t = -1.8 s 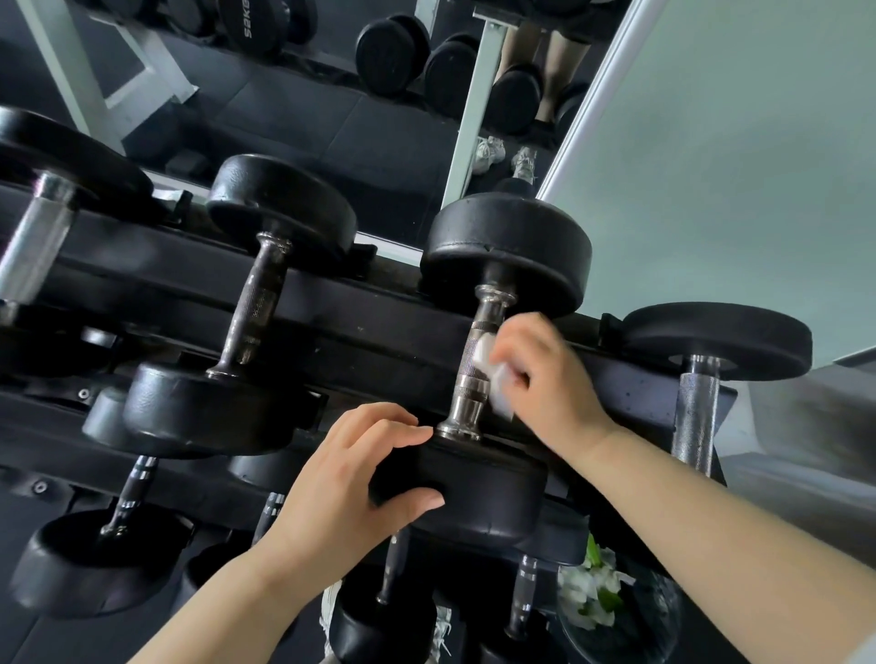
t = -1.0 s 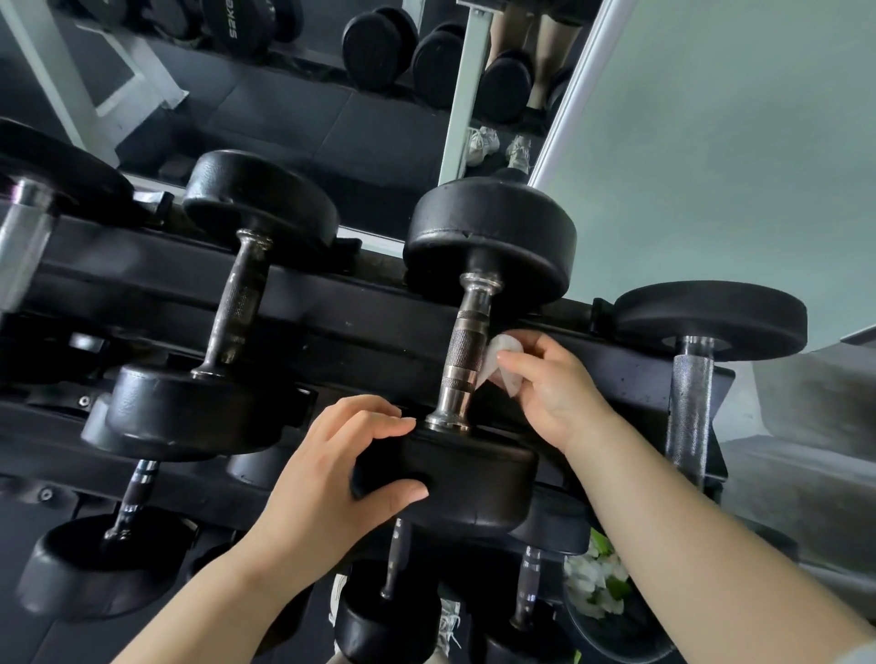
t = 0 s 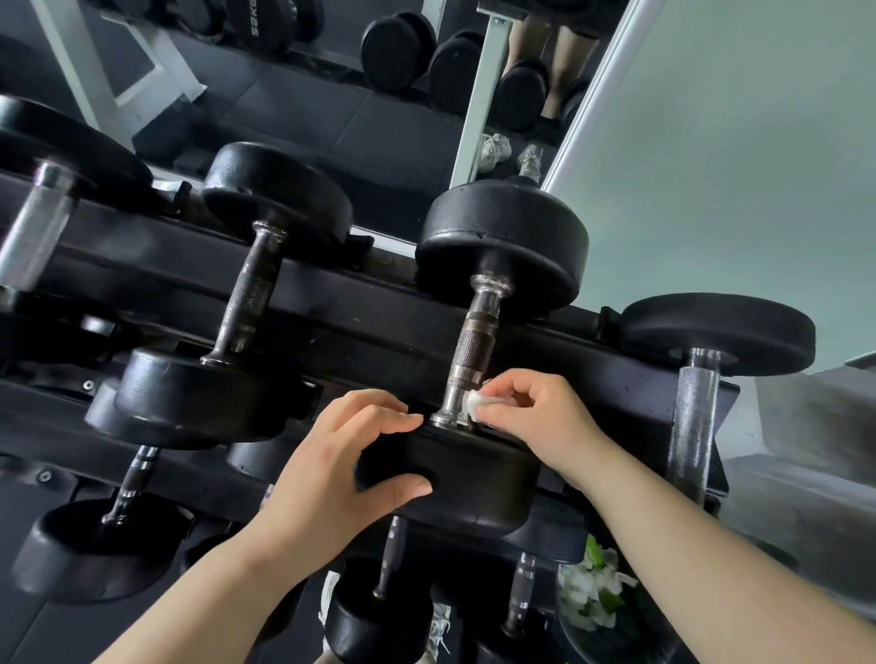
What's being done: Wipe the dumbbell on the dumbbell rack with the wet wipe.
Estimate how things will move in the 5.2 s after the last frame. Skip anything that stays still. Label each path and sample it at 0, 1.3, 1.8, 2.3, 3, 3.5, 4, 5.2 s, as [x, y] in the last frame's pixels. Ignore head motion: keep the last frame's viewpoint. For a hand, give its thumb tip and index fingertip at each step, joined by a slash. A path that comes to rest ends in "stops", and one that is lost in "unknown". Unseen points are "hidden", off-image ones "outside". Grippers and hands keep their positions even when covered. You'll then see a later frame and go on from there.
crumpled white wet wipe: [482, 404] [480, 406] [479, 364] [459, 323] [477, 386] [469, 364] [436, 399] [474, 310]
right hand: [463, 404]/[472, 405] [469, 406]/[457, 400] [468, 354]/[462, 354] [472, 358]/[457, 351] [476, 382]/[468, 381] [483, 354]/[476, 348] [434, 402]/[435, 403] [480, 305]/[482, 307]

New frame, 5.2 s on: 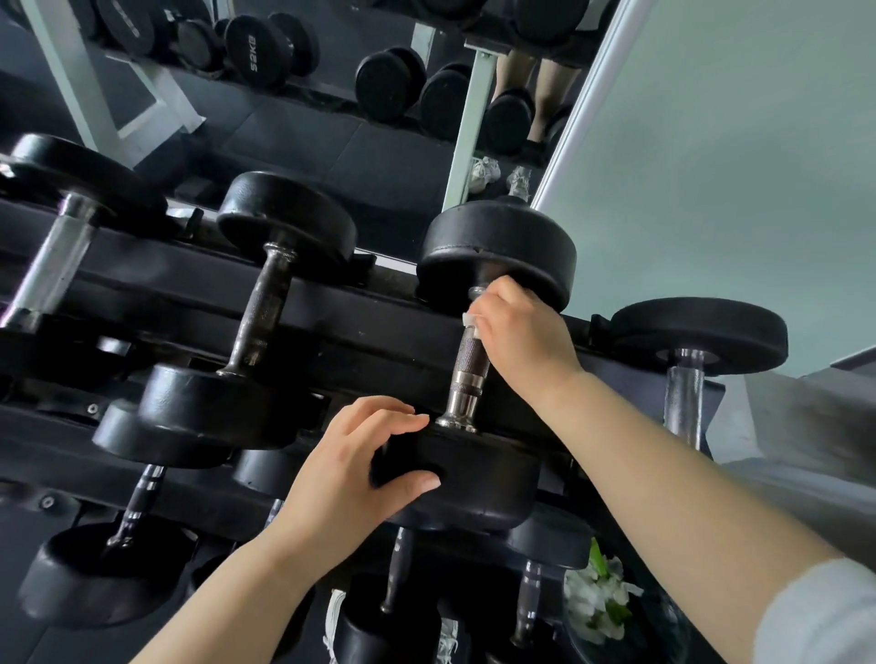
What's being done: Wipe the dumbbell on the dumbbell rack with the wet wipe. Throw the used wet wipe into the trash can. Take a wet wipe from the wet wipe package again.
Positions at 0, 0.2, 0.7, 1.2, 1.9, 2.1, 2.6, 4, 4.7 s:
crumpled white wet wipe: [471, 323] [501, 355] [575, 525] outside [629, 661] [620, 581] stops
left hand: [441, 485]/[440, 420] [448, 432]/[442, 415] [657, 560]/[655, 576] outside outside outside outside outside outside
right hand: [478, 314]/[480, 316] [502, 339]/[496, 350] [663, 576]/[646, 564] outside outside outside outside outside outside

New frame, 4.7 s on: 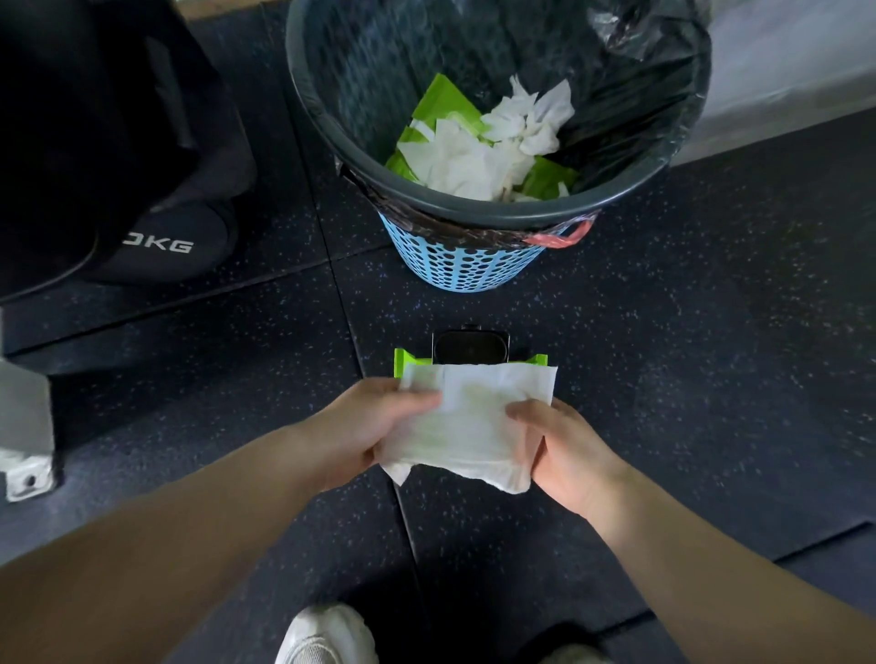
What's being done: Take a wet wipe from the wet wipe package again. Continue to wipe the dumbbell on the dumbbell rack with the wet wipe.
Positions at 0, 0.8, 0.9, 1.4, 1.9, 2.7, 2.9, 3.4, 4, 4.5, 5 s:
white wet wipe sheet: [468, 422] [460, 418] [464, 418] [442, 402] [438, 387] [294, 347] [304, 351] [351, 348] [463, 308] hidden hidden
small torn piece of white wipe: hidden hidden hidden hidden hidden [561, 360] [492, 385] [458, 409] stops
left hand: [441, 399]/[452, 410] [421, 378]/[431, 399] [427, 381]/[443, 403] [385, 366]/[405, 378] [352, 347]/[376, 350] [289, 305]/[308, 326] [304, 306]/[331, 324] [373, 274]/[390, 319] unknown
right hand: [498, 414]/[480, 393] [489, 376]/[481, 387] [491, 374]/[491, 381] [510, 390]/[467, 371] [540, 364]/[549, 371] [585, 342]/[575, 373] [507, 359]/[512, 398] [440, 311]/[428, 312] [711, 265]/[556, 302] unknown

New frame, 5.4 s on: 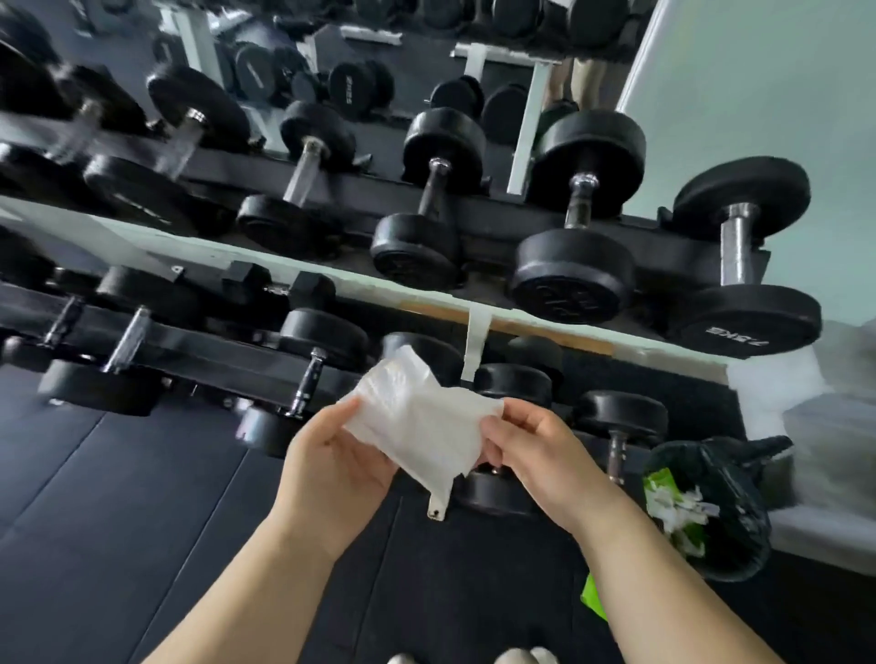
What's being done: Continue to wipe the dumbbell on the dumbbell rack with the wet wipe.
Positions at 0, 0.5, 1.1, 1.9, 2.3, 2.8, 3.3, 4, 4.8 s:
white wet wipe sheet: [424, 422] [383, 289] [360, 205] [362, 196] [372, 218] [264, 162] [147, 116] [168, 129] [174, 122]
left hand: [383, 409]/[411, 391] [351, 261]/[356, 259] [350, 185]/[363, 204] [371, 181]/[346, 185] [367, 204]/[360, 167] [186, 173]/[178, 147] [108, 163]/[102, 158] [106, 159]/[99, 153] [101, 156]/[91, 147]
right hand: [466, 421]/[470, 449] [421, 247]/[398, 262] [376, 199]/[363, 173] [404, 154]/[390, 165] [360, 215]/[358, 206] [260, 153]/[253, 150] [151, 105]/[160, 117] [161, 144]/[163, 146] [173, 135]/[169, 132]

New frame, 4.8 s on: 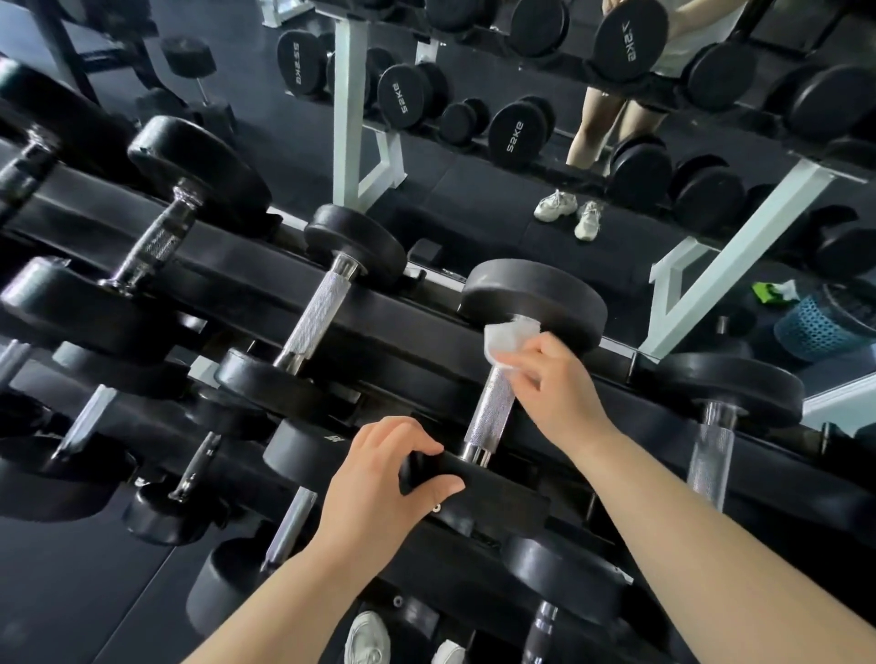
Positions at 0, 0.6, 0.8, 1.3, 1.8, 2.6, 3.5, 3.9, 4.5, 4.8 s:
white wet wipe sheet: [506, 341] [533, 364] [512, 420] [515, 441] [509, 391] [477, 439] [504, 456] [509, 460] [475, 448] [463, 441]
left hand: [477, 491]/[446, 454] [474, 490]/[444, 446] [469, 493]/[446, 450] [462, 485]/[447, 448] [463, 485]/[450, 441] [462, 484]/[452, 443] [473, 490]/[452, 463] [460, 487]/[467, 438] [472, 478]/[468, 439] [475, 484]/[461, 443]
right hand: [507, 367]/[493, 353] [525, 371]/[521, 369] [501, 432]/[507, 436] [518, 432]/[509, 419] [501, 383]/[494, 378] [499, 453]/[468, 459] [526, 473]/[484, 458] [500, 455]/[486, 471] [499, 458]/[450, 438] [475, 442]/[442, 434]

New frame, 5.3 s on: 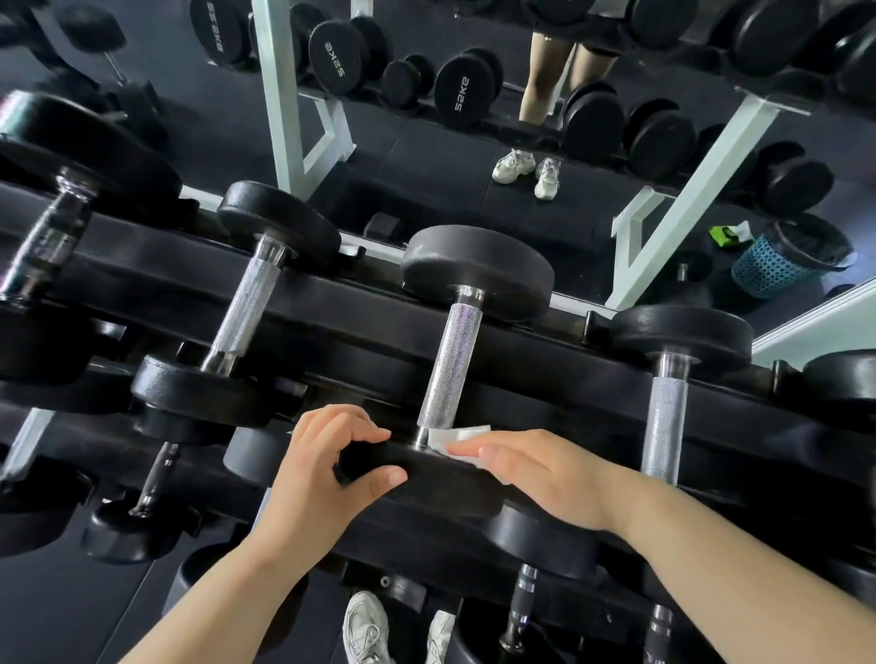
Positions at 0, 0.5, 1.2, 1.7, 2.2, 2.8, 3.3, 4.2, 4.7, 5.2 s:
white wet wipe sheet: [458, 442] [500, 319] [434, 292] [505, 312] [492, 309] [432, 371] [422, 387] [483, 346] [506, 395] [424, 367]
left hand: [410, 479]/[409, 430] [405, 473]/[412, 444] [402, 471]/[391, 435] [399, 474]/[387, 438] [402, 475]/[395, 443] [401, 476]/[392, 447] [401, 476]/[396, 432] [397, 479]/[386, 434] stops
right hand: [468, 448]/[433, 443] [533, 335]/[485, 317] [469, 323]/[416, 304] [530, 356]/[481, 332] [535, 328]/[482, 302] [451, 357]/[433, 358] [440, 375]/[413, 373] [470, 354]/[471, 350] [508, 395]/[501, 378] [443, 354]/[429, 362]

